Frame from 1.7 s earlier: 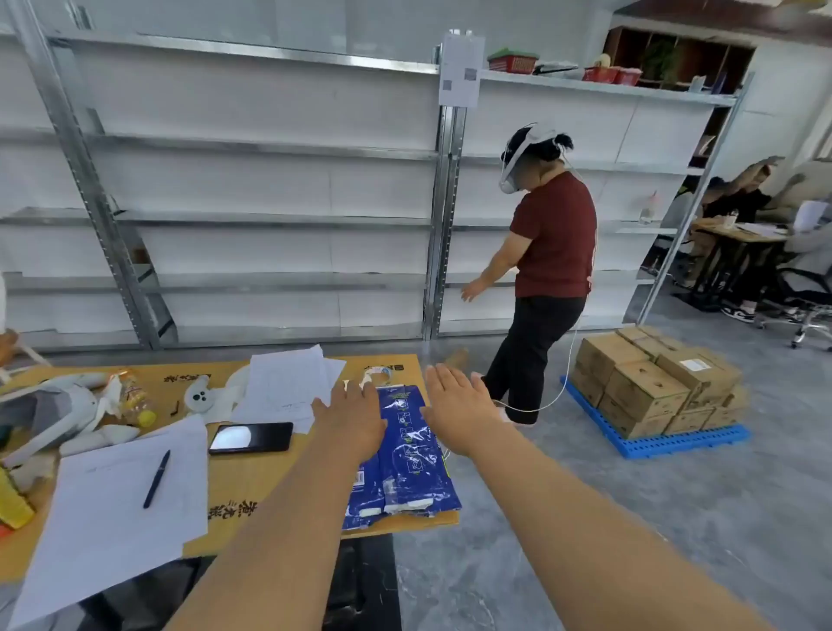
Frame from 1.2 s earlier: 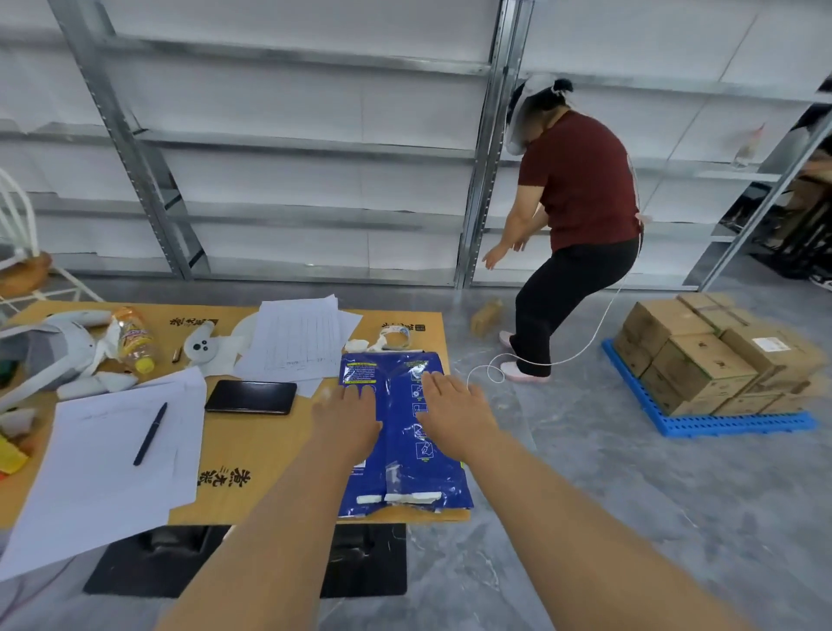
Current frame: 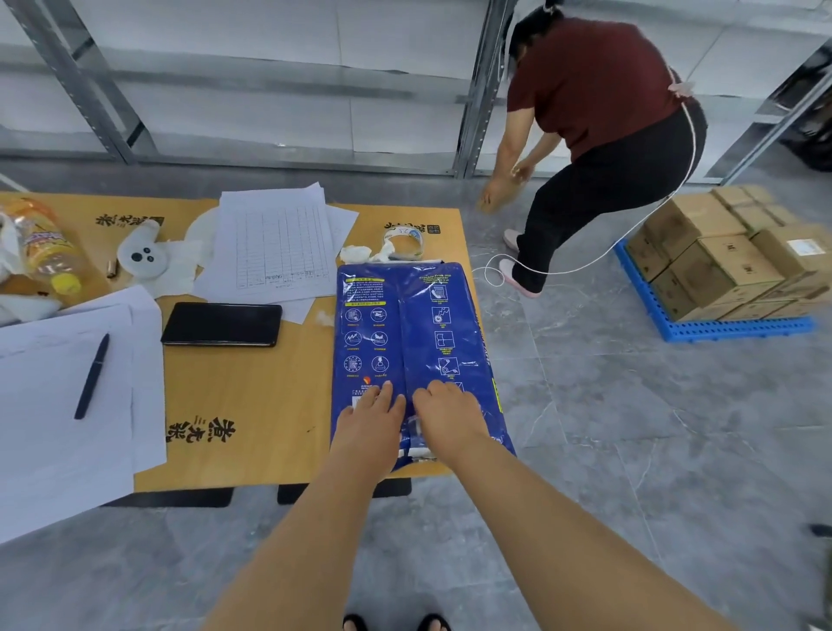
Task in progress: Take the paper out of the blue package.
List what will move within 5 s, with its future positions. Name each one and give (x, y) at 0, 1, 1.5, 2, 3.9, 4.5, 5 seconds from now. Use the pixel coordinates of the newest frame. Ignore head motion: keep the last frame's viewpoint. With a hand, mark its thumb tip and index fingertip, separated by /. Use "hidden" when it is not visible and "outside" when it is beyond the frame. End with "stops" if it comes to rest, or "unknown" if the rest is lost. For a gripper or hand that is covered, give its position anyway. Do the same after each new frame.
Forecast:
blue paper package: (411, 354) (412, 357) (407, 357) (409, 353) (409, 329) stops
stack of white paper: hidden (435, 403) (435, 403) (435, 403) (419, 408) (422, 489) outside
left hand: (396, 432)/(401, 385) (391, 450)/(404, 389) (397, 453)/(427, 403) (367, 450)/(370, 418) (339, 445)/(339, 450) (354, 491)/(349, 469) outside
right hand: (425, 412)/(420, 392) (446, 464)/(436, 439) (488, 435)/(484, 406) (495, 431)/(483, 409) (498, 422)/(497, 405) (538, 473)/(528, 467) (646, 621)/(663, 620)

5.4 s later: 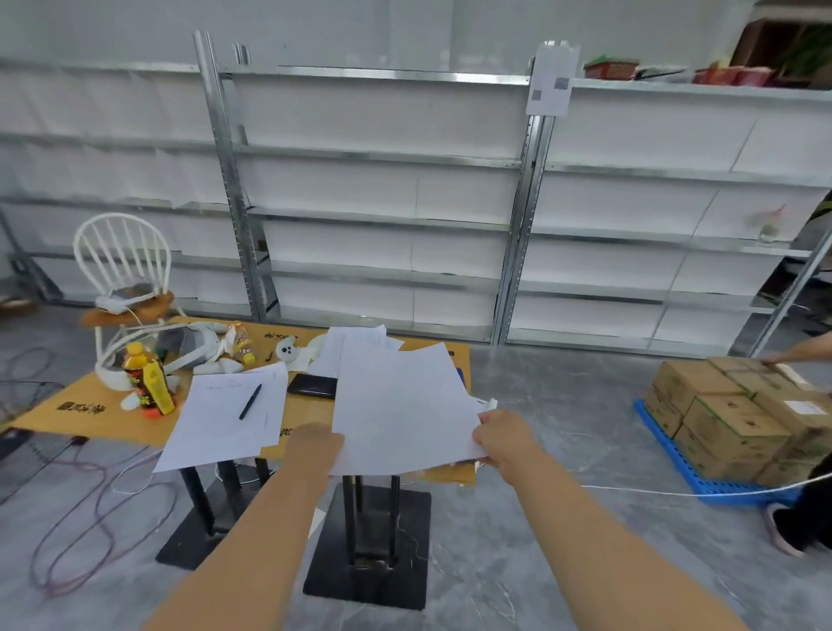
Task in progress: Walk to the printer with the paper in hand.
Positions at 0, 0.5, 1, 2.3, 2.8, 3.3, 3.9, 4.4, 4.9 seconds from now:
stack of white paper: (403, 410) (293, 378) (169, 383) outside hidden hidden hidden hidden hidden
right hand: (481, 437)/(469, 425) (390, 412)/(380, 401) (301, 402)/(278, 397) outside outside outside outside unknown

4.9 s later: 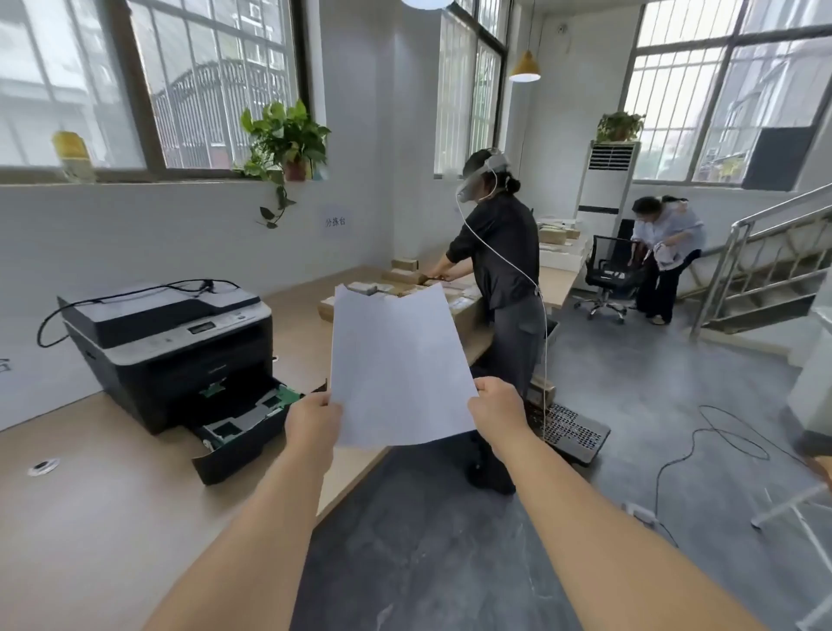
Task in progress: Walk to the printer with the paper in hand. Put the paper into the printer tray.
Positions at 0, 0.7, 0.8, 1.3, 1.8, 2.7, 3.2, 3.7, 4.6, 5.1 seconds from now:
stack of white paper: (399, 368) (308, 321) (303, 318) (276, 314) (235, 313) (242, 330) (255, 373) (261, 378) (269, 391) (275, 397)
left hand: (332, 416)/(343, 411) (262, 359)/(274, 353) (259, 355)/(267, 346) (246, 348)/(248, 343) (205, 351)/(210, 340) (223, 373)/(223, 366) (245, 416)/(246, 410) (253, 411)/(254, 410) (257, 421)/(258, 423) (259, 443)/(264, 421)
right hand: (476, 404)/(459, 406) (372, 337)/(359, 334) (364, 330)/(351, 329) (334, 320)/(321, 321) (293, 323)/(281, 321) (297, 350)/(289, 343) (315, 390)/(306, 380) (311, 396)/(305, 386) (315, 399)/(309, 396) (319, 410)/(309, 396)

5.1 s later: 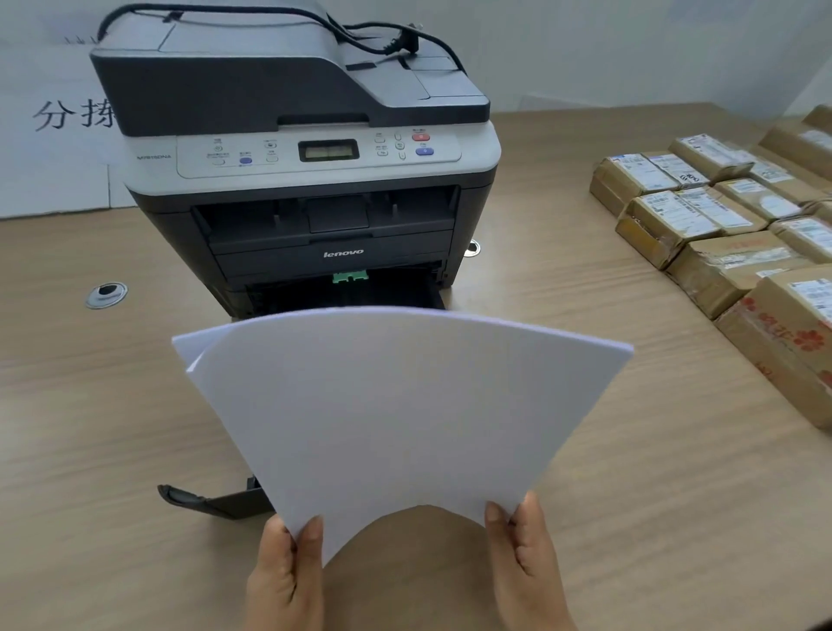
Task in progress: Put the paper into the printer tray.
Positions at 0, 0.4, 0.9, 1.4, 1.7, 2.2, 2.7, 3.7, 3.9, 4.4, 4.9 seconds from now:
stack of white paper: (403, 416) (392, 391) (377, 369) (379, 377) (378, 374) (370, 368) (362, 347) stops
left hand: (317, 519)/(328, 510) (315, 517)/(317, 491) (292, 461)/(283, 423) (284, 446)/(278, 418) (283, 436)/(278, 411) (278, 421)/(279, 399) (278, 384)/(277, 362) (290, 403)/(298, 379) (293, 406)/(304, 384) (296, 410)/(303, 381) (286, 490)/(296, 438)
right hand: (488, 503)/(477, 476) (494, 497)/(482, 462) (496, 433)/(470, 388) (507, 417)/(453, 396) (499, 417)/(452, 404) (483, 408)/(444, 399) (465, 372)/(429, 352) (460, 372)/(439, 352) (454, 370)/(438, 340) (452, 424)/(443, 391) (471, 372)/(457, 342)

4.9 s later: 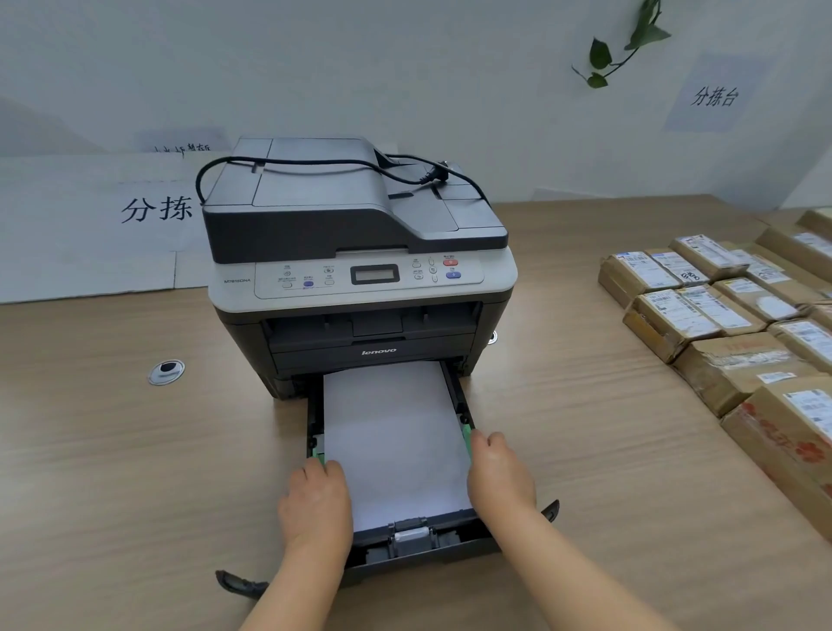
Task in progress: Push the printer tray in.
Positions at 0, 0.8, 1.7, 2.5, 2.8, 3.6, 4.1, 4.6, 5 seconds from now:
black printer paper tray: (395, 487) (395, 487) (395, 487) (399, 494) (397, 479) (388, 429) (384, 400) (381, 385) (380, 381)
left hand: (319, 581)/(330, 527) (317, 484)/(306, 462) (319, 493)/(316, 465) (321, 597)/(324, 595) (308, 580)/(316, 579) (303, 484)/(316, 480) (307, 435)/(318, 437) (311, 405)/(318, 407) (310, 395)/(317, 398)
right hand: (490, 470)/(477, 437) (491, 469)/(488, 440) (493, 473)/(480, 455) (485, 559)/(487, 558) (484, 533)/(487, 544) (467, 447)/(461, 449) (458, 408)/(449, 410) (455, 388)/(443, 385) (452, 379)/(441, 374)

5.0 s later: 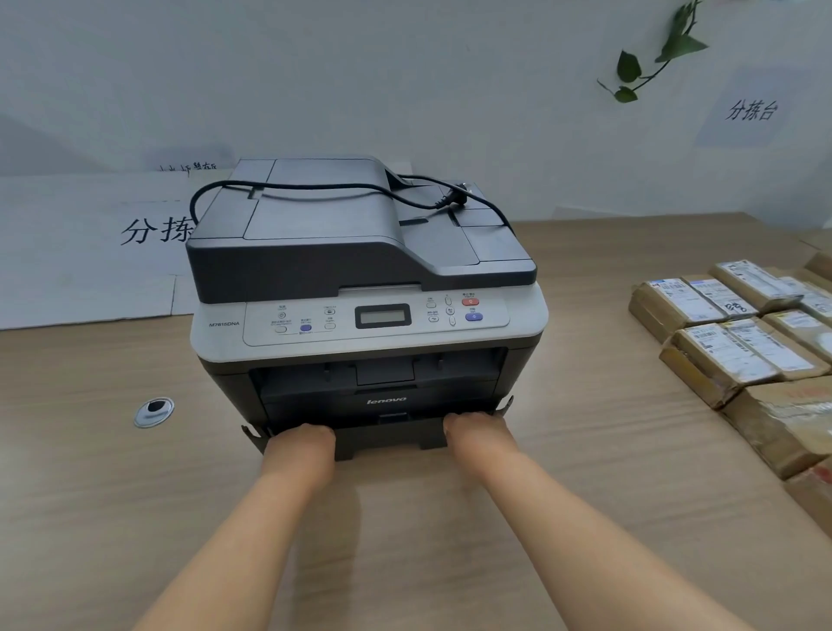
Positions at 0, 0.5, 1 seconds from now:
left hand: (307, 450)/(316, 451) (306, 441)/(318, 437) (313, 447)/(312, 431)
right hand: (470, 432)/(457, 424) (468, 425)/(453, 416) (453, 423)/(449, 419)

